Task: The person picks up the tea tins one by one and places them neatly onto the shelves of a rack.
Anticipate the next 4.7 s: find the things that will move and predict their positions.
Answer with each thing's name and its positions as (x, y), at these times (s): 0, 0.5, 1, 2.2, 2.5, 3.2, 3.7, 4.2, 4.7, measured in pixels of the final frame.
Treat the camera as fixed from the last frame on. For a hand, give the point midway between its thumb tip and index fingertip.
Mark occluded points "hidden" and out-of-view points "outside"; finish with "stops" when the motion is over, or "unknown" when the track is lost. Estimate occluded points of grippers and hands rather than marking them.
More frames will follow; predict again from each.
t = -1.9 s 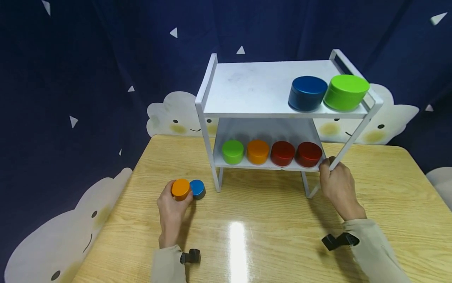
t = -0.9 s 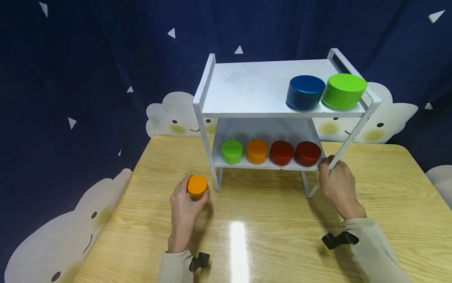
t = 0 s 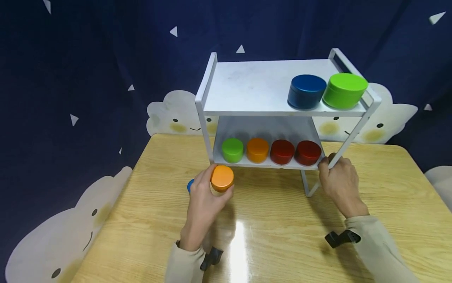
orange round tea tin: (222, 178) (238, 162) (257, 140) (272, 111) (275, 100) (270, 90) stops
left hand: (228, 176) (245, 158) (263, 134) (278, 107) (280, 97) (276, 88) (273, 88) (273, 93) (253, 99)

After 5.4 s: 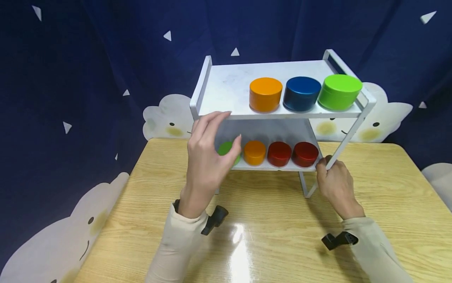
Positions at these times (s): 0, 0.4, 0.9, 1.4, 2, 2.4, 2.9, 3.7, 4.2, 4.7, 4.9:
blue round tea tin: hidden hidden (195, 190) (195, 190) (195, 190) (195, 191) (195, 191) (198, 189) (199, 185) (200, 183) (203, 183)
left hand: (237, 125) (225, 142) (209, 166) (201, 180) (199, 185) (199, 188) (199, 190) (203, 188) (202, 181) (204, 180) (206, 180)

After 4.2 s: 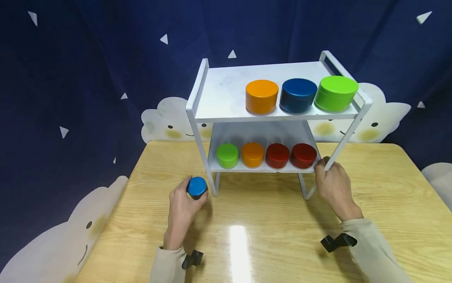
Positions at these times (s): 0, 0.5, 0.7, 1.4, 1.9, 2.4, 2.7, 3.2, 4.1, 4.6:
blue round tea tin: (197, 188) (198, 186) (201, 185) (202, 185) (204, 183) (210, 171) (214, 159) (220, 128) (229, 98) (228, 98)
left hand: (200, 184) (202, 183) (205, 183) (208, 182) (209, 180) (215, 166) (220, 153) (226, 122) (236, 92) (233, 92)

